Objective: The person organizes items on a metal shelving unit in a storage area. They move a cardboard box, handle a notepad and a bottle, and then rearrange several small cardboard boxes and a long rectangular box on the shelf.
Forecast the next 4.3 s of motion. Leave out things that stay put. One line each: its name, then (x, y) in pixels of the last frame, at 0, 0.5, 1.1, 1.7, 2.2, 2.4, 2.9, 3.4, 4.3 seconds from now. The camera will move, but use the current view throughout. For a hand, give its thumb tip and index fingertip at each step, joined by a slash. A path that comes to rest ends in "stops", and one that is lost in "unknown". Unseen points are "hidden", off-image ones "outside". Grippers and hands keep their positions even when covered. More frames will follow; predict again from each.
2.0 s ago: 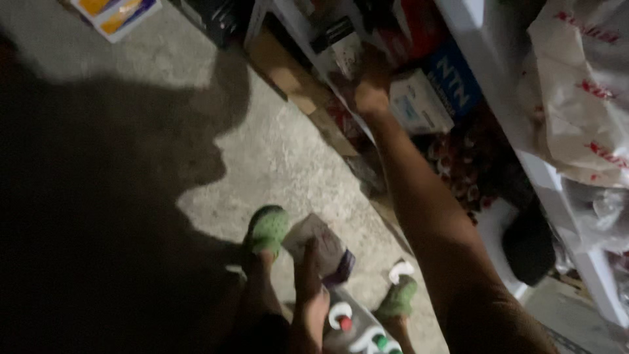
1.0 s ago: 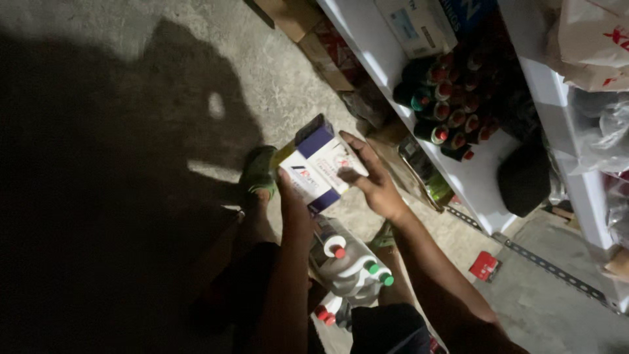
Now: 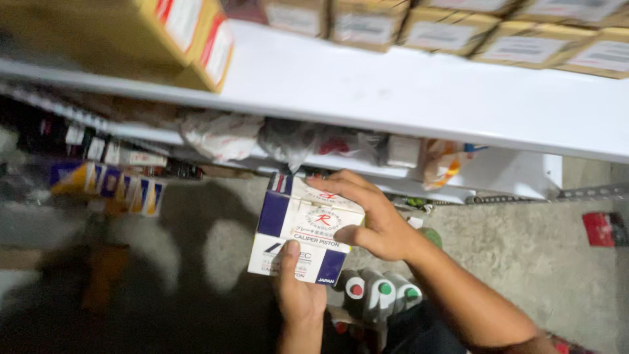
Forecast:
white and purple RSPEC caliper piston box: (297, 261) (356, 279) (507, 353) outside outside outside outside outside outside
white and purple caliper piston box with round R logo: (313, 210) (398, 207) (582, 280) outside outside (621, 314) (588, 311) (505, 307) (536, 325)
left hand: (292, 245)/(298, 219) (353, 258)/(350, 215) outside/(455, 298) outside/(522, 344) outside/(530, 335) outside/(518, 328) outside/(486, 323) outside/(422, 304) (464, 344)/(437, 291)
right hand: (344, 240)/(311, 182) (447, 251)/(392, 164) outside/(572, 225) outside outside outside outside/(590, 260) (560, 350)/(524, 268) outside/(554, 291)

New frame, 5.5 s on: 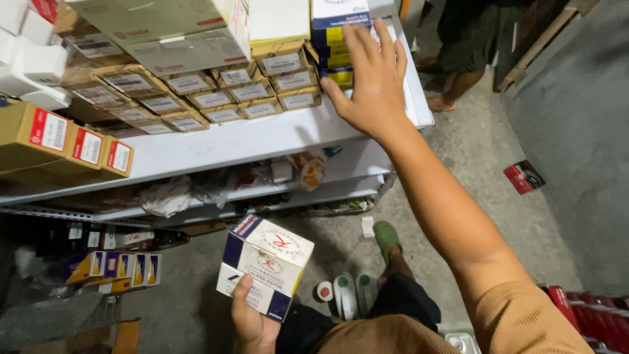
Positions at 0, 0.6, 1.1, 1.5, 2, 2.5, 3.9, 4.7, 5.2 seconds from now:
white and purple RSPEC caliper piston box: (255, 293) (249, 273) (264, 263) (254, 258) (269, 256) (262, 255) (316, 126) (304, 125) (291, 201)
white and purple caliper piston box with round R logo: (268, 253) (274, 232) (319, 195) (372, 159) (290, 222) (297, 231) (390, 183) (513, 163) (440, 174)
left hand: (246, 278)/(255, 252) (257, 262)/(259, 238) (260, 263)/(266, 238) (218, 258)/(253, 228) (270, 247)/(274, 218) (282, 251)/(253, 210) (316, 133)/(285, 114) (296, 135)/(272, 116) (246, 196)/(264, 175)
right hand: (328, 82)/(348, 29) (295, 259)/(295, 203) (327, 236)/(338, 189) (405, 169)/(365, 153) (308, 251)/(317, 203) (323, 238)/(315, 217) (393, 209)/(420, 171) (544, 194)/(539, 158) (467, 190)/(457, 165)

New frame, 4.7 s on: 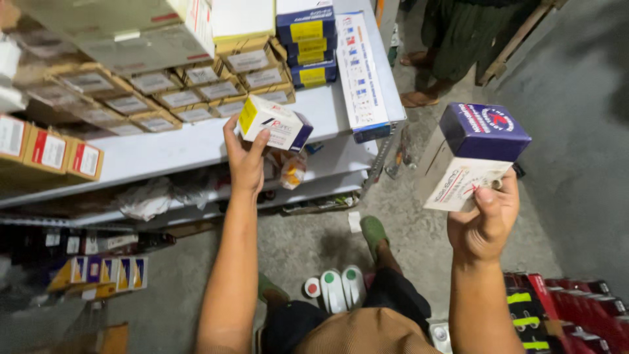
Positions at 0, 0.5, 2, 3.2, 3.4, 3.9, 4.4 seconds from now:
white and purple RSPEC caliper piston box: (275, 124) (263, 200) (252, 277) (295, 305) (300, 315) (300, 334) (311, 329)
white and purple caliper piston box with round R logo: (472, 157) (405, 170) (279, 245) (308, 276) (304, 281) (287, 299) (303, 294)
left hand: (267, 133)/(243, 115) (216, 197)/(236, 175) (263, 260)/(241, 246) (284, 285)/(282, 282) (285, 302)/(283, 292) (287, 314)/(290, 299) (293, 306)/(292, 297)
right hand: (499, 188)/(496, 152) (430, 185)/(423, 161) (287, 254)/(292, 228) (313, 305)/(312, 265) (313, 310)/(304, 268) (305, 298)/(290, 269) (306, 152)/(307, 137)

